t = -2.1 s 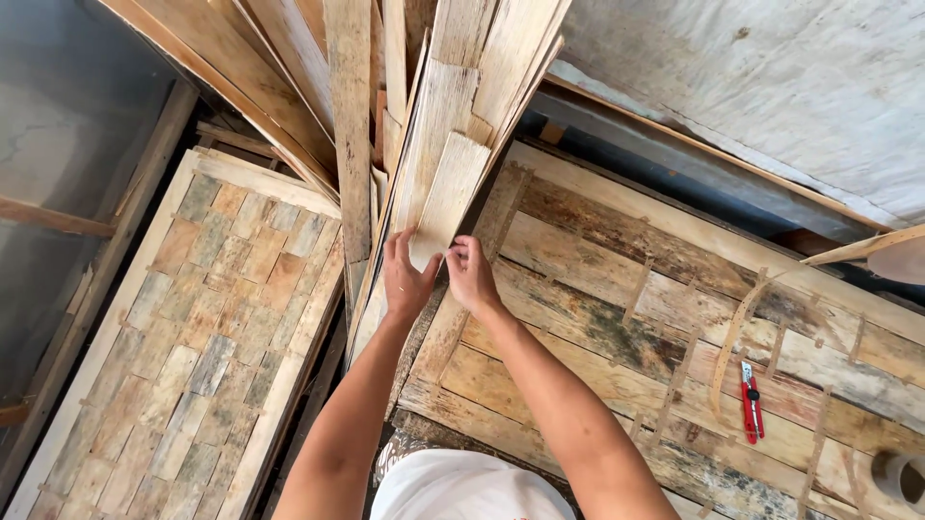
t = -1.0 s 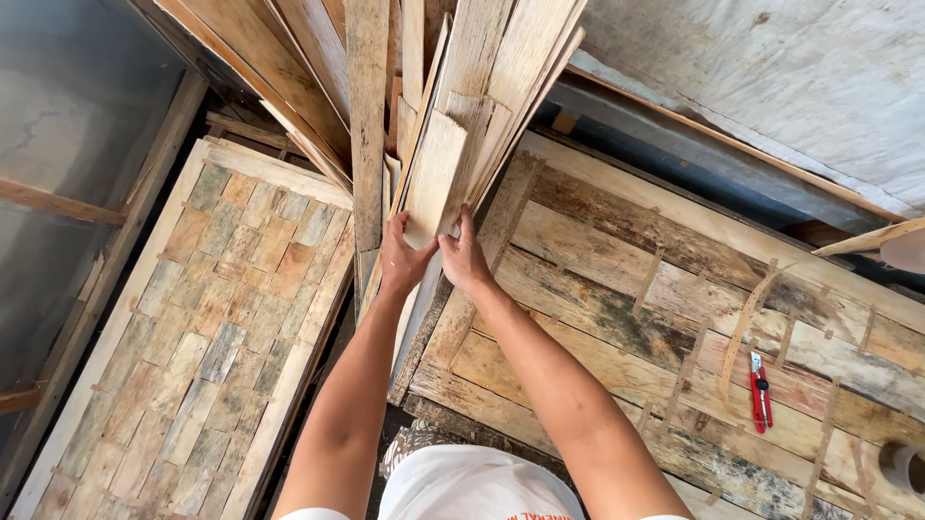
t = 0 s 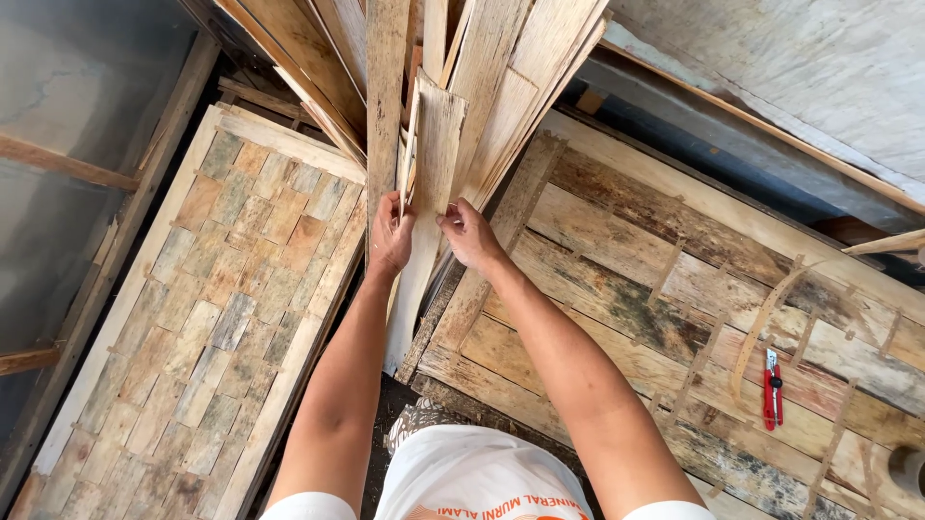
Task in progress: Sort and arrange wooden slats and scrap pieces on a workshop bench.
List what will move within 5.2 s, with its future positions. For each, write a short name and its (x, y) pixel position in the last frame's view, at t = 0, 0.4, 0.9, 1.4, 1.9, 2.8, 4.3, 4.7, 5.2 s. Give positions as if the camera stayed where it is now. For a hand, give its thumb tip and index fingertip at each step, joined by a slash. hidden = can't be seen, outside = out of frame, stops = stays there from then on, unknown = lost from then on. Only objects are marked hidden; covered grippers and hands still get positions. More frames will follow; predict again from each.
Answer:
long pale slat with dark streak: hidden hidden hidden hidden (508, 171) (579, 135) (679, 188) (707, 229) (774, 296)
long pale slat with brown knot: hidden hidden hidden hidden hidden (607, 131) (723, 190) hidden hidden
short pale veneer slat: (409, 159) (421, 155) (457, 159) (402, 160) hidden hidden hidden hidden hidden
wide grey-beige veneer slat: (432, 181) (485, 158) (492, 165) (483, 165) hidden hidden hidden hidden hidden
left hand: (410, 212)/(407, 197) (427, 205)/(418, 197) (456, 215)/(423, 196) (396, 206)/(393, 206) (491, 224)/(481, 206) (492, 274)/(470, 252) (544, 285)/(525, 227) (546, 288)/(534, 256) (615, 308)/(609, 265)
right hand: (437, 218)/(442, 215) (473, 212)/(482, 213) (473, 215)/(483, 212) (476, 208)/(490, 209) (451, 243)/(450, 210) (500, 204)/(517, 178) (589, 218)/(571, 210) (649, 238)/(623, 221) (778, 296)/(749, 256)

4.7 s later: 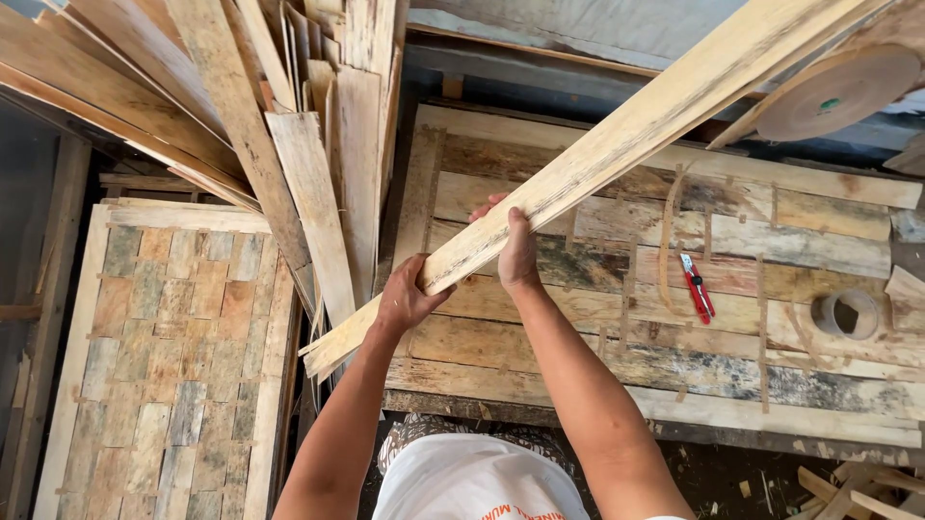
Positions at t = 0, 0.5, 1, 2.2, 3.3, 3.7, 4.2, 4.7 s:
long pale slat with dark streak: (564, 181) (641, 217) (719, 295) (683, 375) (791, 421) (836, 424) (880, 384) (917, 340)
left hand: (454, 287)/(434, 262) (520, 279)/(501, 243) (596, 341)/(584, 291) (631, 395)/(621, 355) (761, 454)/(761, 406) (818, 457)/(820, 410) (864, 407)/(864, 364) (901, 364)/(903, 321)
right hand: (515, 209)/(491, 201) (641, 216)/(609, 190) (690, 295)/(675, 291) (702, 368)/(691, 367) (828, 431)/(822, 437) (878, 437)/(867, 429) (895, 393)/(880, 394) outside/(920, 366)

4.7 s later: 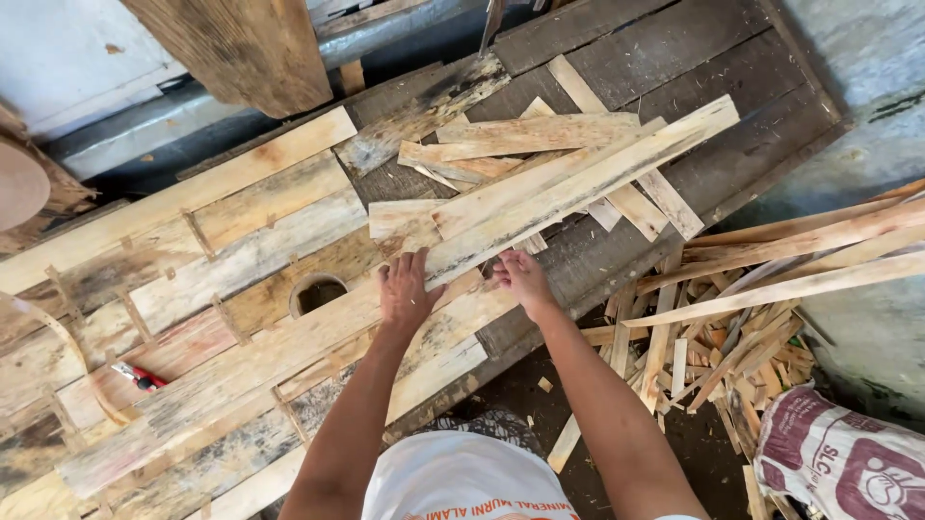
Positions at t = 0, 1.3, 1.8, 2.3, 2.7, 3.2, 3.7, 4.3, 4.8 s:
long pale slat with dark streak: (462, 248) (545, 155) (566, 159) (565, 176) (543, 175) (533, 156) (509, 116) (501, 80) (518, 49)
long pale slat with brown knot: hidden (487, 167) (509, 165) stops
left hand: (446, 289)/(422, 249) (531, 189)/(511, 150) (547, 189)/(531, 151) (542, 196)/(529, 193) (524, 177)/(517, 170) (529, 188)/(502, 150) (501, 145)/(479, 106) (474, 119)/(448, 83) (468, 105)/(448, 69)
right hand: (506, 257)/(500, 257) (578, 153)/(573, 148) (578, 170)/(572, 128) (568, 183)/(567, 175) (559, 194)/(551, 145) (555, 167)/(536, 127) (535, 125)/(515, 83) (525, 88)/(506, 52) (499, 85)/(481, 47)

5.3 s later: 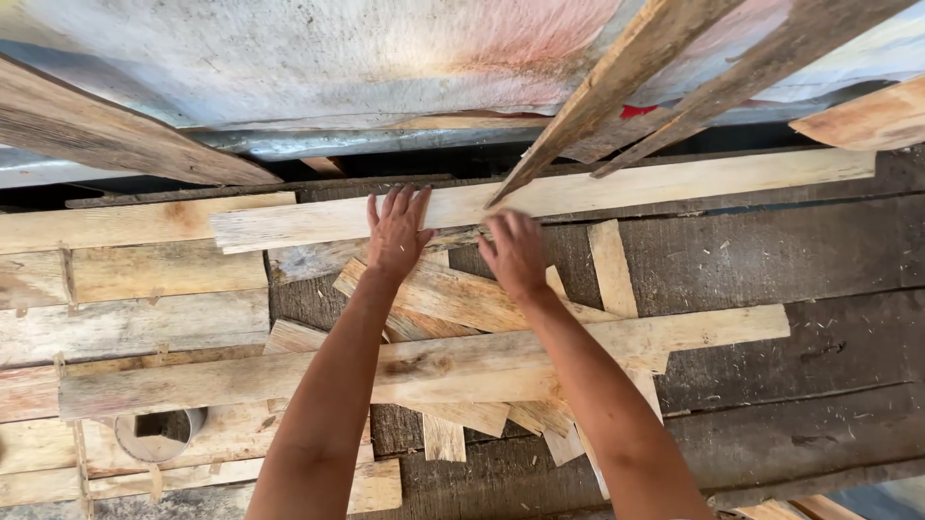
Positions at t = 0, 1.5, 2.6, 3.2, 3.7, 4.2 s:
long pale slat with dark streak: (542, 196) (548, 198) (583, 195) (602, 190) stops
short dark mottled wood scrap: (412, 246) (398, 258) (388, 256) stops
left hand: (433, 231)/(424, 184) (441, 231)/(433, 184) (470, 228)/(465, 182) (460, 224)/(457, 181) (460, 218)/(459, 175) (446, 229)/(435, 203)
right hand: (475, 238)/(487, 219) (459, 250)/(468, 234) (510, 223)/(515, 188) (516, 219)/(533, 169) (513, 219)/(520, 183) (501, 224)/(510, 212)

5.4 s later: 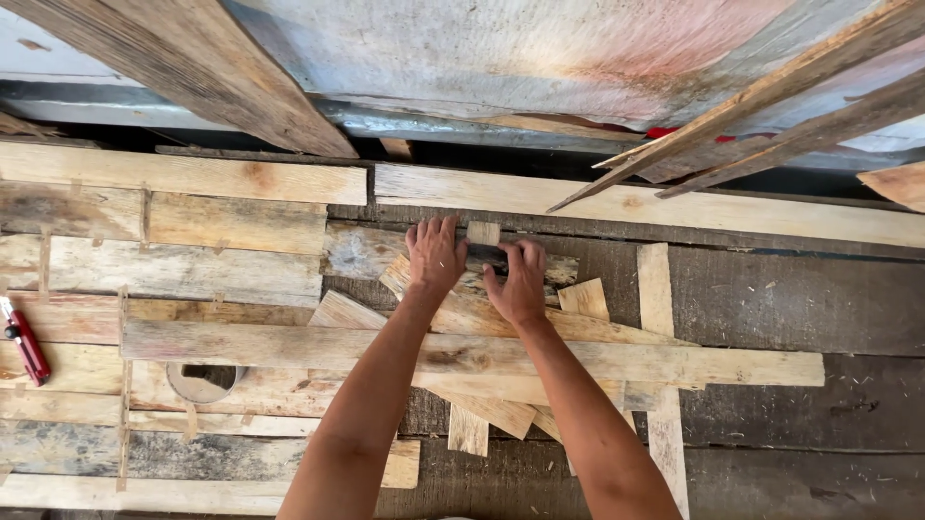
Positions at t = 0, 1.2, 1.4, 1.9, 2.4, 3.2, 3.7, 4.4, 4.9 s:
left hand: (465, 241)/(454, 213) (446, 214)/(451, 178) (446, 215)/(454, 184) (446, 208)/(459, 189) (435, 228)/(443, 212) (468, 220)/(442, 185) (455, 224)/(448, 178) (453, 222)/(445, 183) (451, 221)/(446, 187)
right hand: (486, 266)/(502, 246) (505, 249)/(518, 232) (524, 241)/(536, 220) (571, 229)/(594, 212) (580, 218)/(586, 210) (540, 239)/(560, 197) (545, 229)/(569, 189) stops

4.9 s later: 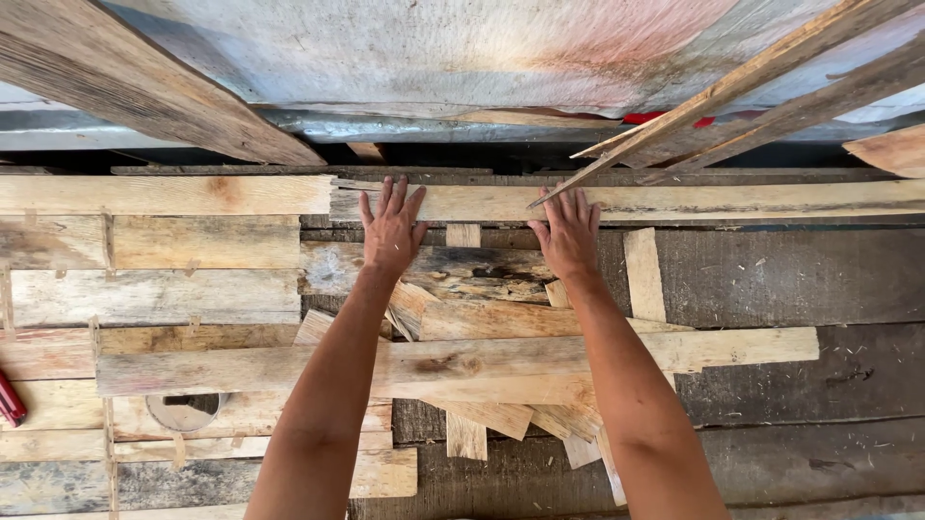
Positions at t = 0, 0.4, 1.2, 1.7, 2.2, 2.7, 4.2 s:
long pale slat with dark streak: (636, 204) (627, 204) (612, 288) (626, 318) stops
long pale slat with brown knot: (458, 360) (458, 360) (458, 360) (446, 357) (457, 354) (484, 358) (489, 226)
left hand: (428, 222)/(421, 187) (425, 213)/(420, 201) (394, 304)/(397, 286) (398, 361)/(398, 344) (398, 378)/(404, 355) (408, 374)/(397, 331) (421, 255)/(413, 212)
right hand: (529, 222)/(545, 186) (534, 213)/(551, 205) (512, 310)/(526, 290) (484, 383)/(499, 354) (502, 384)/(505, 357) (522, 363)/(525, 357) (520, 245)/(520, 212)

